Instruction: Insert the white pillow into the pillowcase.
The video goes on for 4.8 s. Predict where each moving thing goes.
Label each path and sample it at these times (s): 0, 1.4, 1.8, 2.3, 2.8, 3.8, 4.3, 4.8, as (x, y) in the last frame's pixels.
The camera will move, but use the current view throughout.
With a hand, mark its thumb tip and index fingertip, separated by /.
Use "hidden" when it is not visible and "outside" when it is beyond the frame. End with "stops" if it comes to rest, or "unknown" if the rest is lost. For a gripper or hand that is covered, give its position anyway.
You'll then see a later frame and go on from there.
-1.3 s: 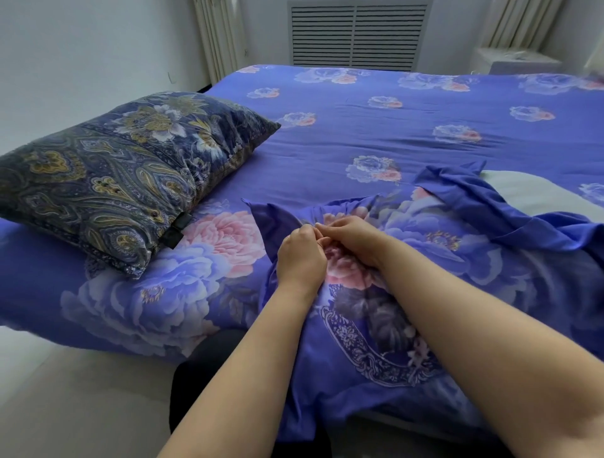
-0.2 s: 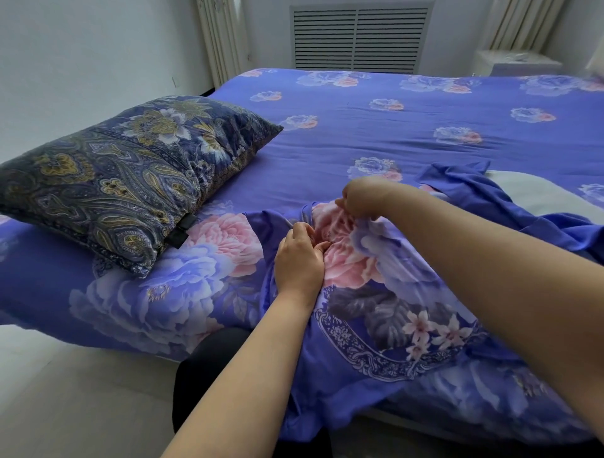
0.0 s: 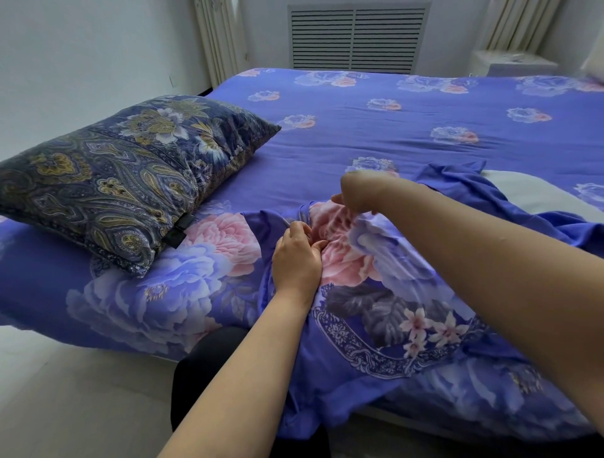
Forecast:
purple floral pillowcase: (392, 283) (404, 281) (415, 271) (431, 269) (434, 269) (425, 175) (433, 219) (446, 237)
white pillow: (536, 194) (536, 194) (536, 194) outside outside (519, 311) (504, 368) (481, 368)
left hand: (321, 240)/(307, 235) (342, 223)/(333, 210) (355, 221)/(338, 222) (394, 227)/(373, 197) (411, 299)/(422, 251) (504, 234)/(489, 236) (508, 342)/(475, 320) (446, 320)/(425, 343)
right hand: (338, 198)/(357, 206) (406, 205)/(403, 197) (440, 187)/(474, 165) (518, 188)/(523, 171) (489, 197)/(501, 216) (491, 222)/(478, 228) (572, 225)/(555, 227) outside/(593, 222)

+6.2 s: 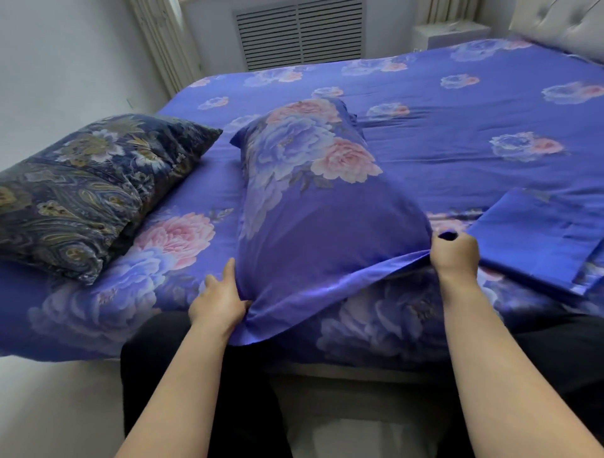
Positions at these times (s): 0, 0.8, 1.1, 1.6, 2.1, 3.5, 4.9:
purple floral pillowcase: (316, 208) (334, 214) (329, 216) (324, 223) (322, 224) (320, 231) (394, 190)
left hand: (247, 296)/(231, 256) (360, 294)/(377, 260) (370, 306)/(391, 280) (366, 316)/(381, 314) (342, 299)/(355, 287) (403, 293)/(378, 290) (363, 254)/(374, 247)
right hand: (452, 236)/(451, 240) (434, 229)/(445, 255) (467, 263)/(474, 273) (423, 219)/(448, 204) (422, 255)/(453, 252) (387, 254)/(417, 231) (413, 207)/(416, 209)

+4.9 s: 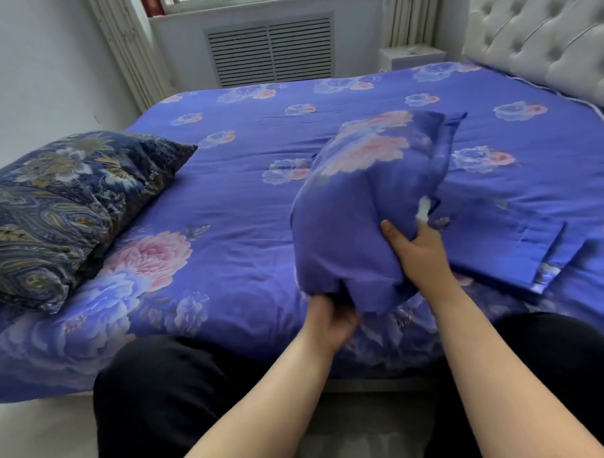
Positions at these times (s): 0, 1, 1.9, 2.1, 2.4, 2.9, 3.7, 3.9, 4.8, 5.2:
purple floral pillowcase: (368, 203) (250, 146) (249, 160) (255, 167) (264, 170) (273, 172) (294, 189) (291, 190) (297, 184) (298, 154)
white pillow: (424, 208) (238, 221) (265, 236) (284, 248) (294, 247) (296, 249) (296, 249) (296, 249) (312, 265) (300, 223)
left hand: (342, 265)/(352, 258) (242, 239)/(230, 220) (242, 280)/(253, 245) (248, 290)/(261, 257) (270, 251)/(251, 262) (259, 212)/(261, 204) (284, 233)/(284, 242) (271, 235)/(275, 246) (263, 234)/(251, 242) (253, 214)/(248, 215)
right hand: (387, 219)/(390, 220) (302, 240)/(304, 236) (359, 221)/(361, 231) (374, 222)/(372, 215) (339, 198)/(362, 167) (299, 200)/(295, 185) (375, 217)/(385, 221) (370, 210)/(372, 199) (358, 234)/(368, 236) (364, 189)/(378, 187)

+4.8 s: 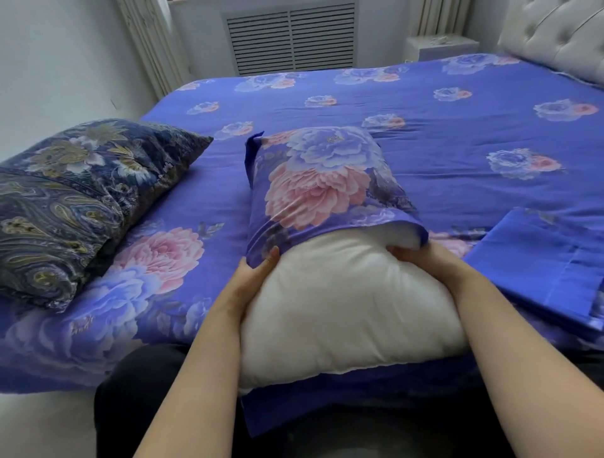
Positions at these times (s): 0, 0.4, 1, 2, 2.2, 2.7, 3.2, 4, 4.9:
purple floral pillowcase: (321, 189) (324, 155) (317, 177) (305, 182) (305, 182) (305, 182) (311, 166) (310, 152) (314, 169)
white pillow: (344, 297) (338, 253) (341, 270) (338, 279) (339, 274) (342, 277) (318, 260) (328, 225) (319, 248)
left hand: (282, 243)/(267, 247) (271, 220)/(265, 219) (266, 253)/(241, 265) (239, 291)/(268, 281) (246, 267)/(272, 264) (241, 286)/(269, 250) (280, 295)/(284, 277) (287, 259)/(276, 237) (284, 260)/(280, 261)
right hand: (385, 246)/(395, 247) (396, 198)/(411, 195) (413, 258)/(430, 250) (273, 347)/(282, 267) (279, 327)/(298, 275) (297, 265)/(303, 262) (326, 210)/(326, 225) (343, 190)/(347, 201) (304, 218)/(315, 228)

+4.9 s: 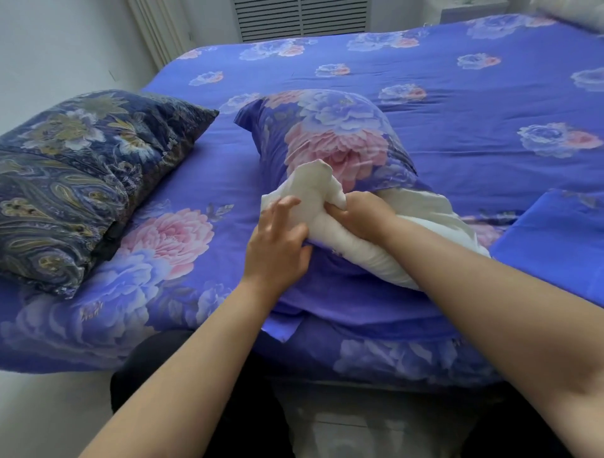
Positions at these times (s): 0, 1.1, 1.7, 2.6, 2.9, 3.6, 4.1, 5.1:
purple floral pillowcase: (335, 146) (337, 170) (338, 165) (334, 166) (339, 287) (342, 185) (341, 180) (358, 211)
white pillow: (354, 241) (396, 265) (420, 249) (390, 226) (352, 196) (375, 209) (374, 214) hidden
left hand: (302, 246)/(297, 248) (324, 240)/(310, 241) (320, 272)/(309, 271) (387, 224)/(369, 218) (333, 194)/(328, 206) (375, 251)/(376, 243) (379, 265)/(366, 235) (343, 224)/(351, 191)
right hand: (323, 201)/(333, 211) (326, 249)/(323, 248) (334, 275)/(348, 247) (491, 192)/(474, 197) (387, 265)/(363, 227) (428, 224)/(416, 218) (418, 231)/(413, 230) (392, 233)/(405, 224)

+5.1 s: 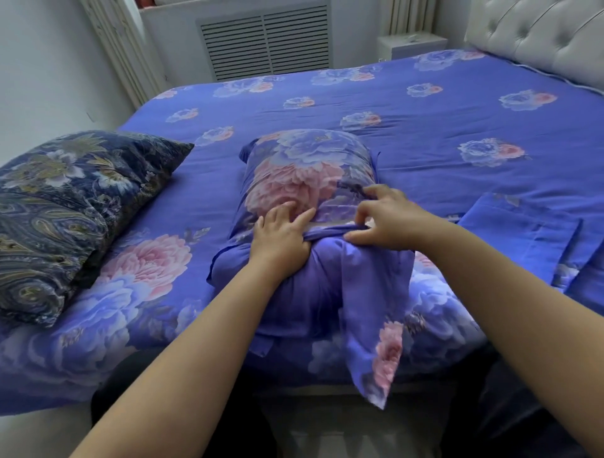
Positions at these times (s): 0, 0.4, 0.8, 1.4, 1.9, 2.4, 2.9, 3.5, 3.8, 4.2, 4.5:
purple floral pillowcase: (316, 222) (317, 215) (319, 213) (319, 226) (324, 238) (325, 237) (322, 244) (322, 246) (324, 247) (318, 247) (311, 235)
white pillow: hidden hidden hidden (335, 204) (362, 235) stops
left hand: (304, 234)/(310, 205) (309, 241)/(306, 205) (305, 214)/(306, 216) (294, 237)/(288, 242) (384, 284)/(374, 273) (367, 274)/(361, 261) (376, 289)/(370, 282) (382, 296)/(364, 300) (383, 282)/(373, 293) (355, 276)/(359, 286) (339, 237)/(343, 252)
right hand: (343, 236)/(355, 228) (364, 224)/(372, 225) (356, 218)/(366, 212) (365, 224)/(373, 230) (425, 248)/(428, 255) (388, 323)/(407, 314) (416, 306)/(418, 312) (401, 298)/(401, 300) (399, 306)/(398, 308) (390, 273)/(386, 269) (372, 288)/(366, 253)

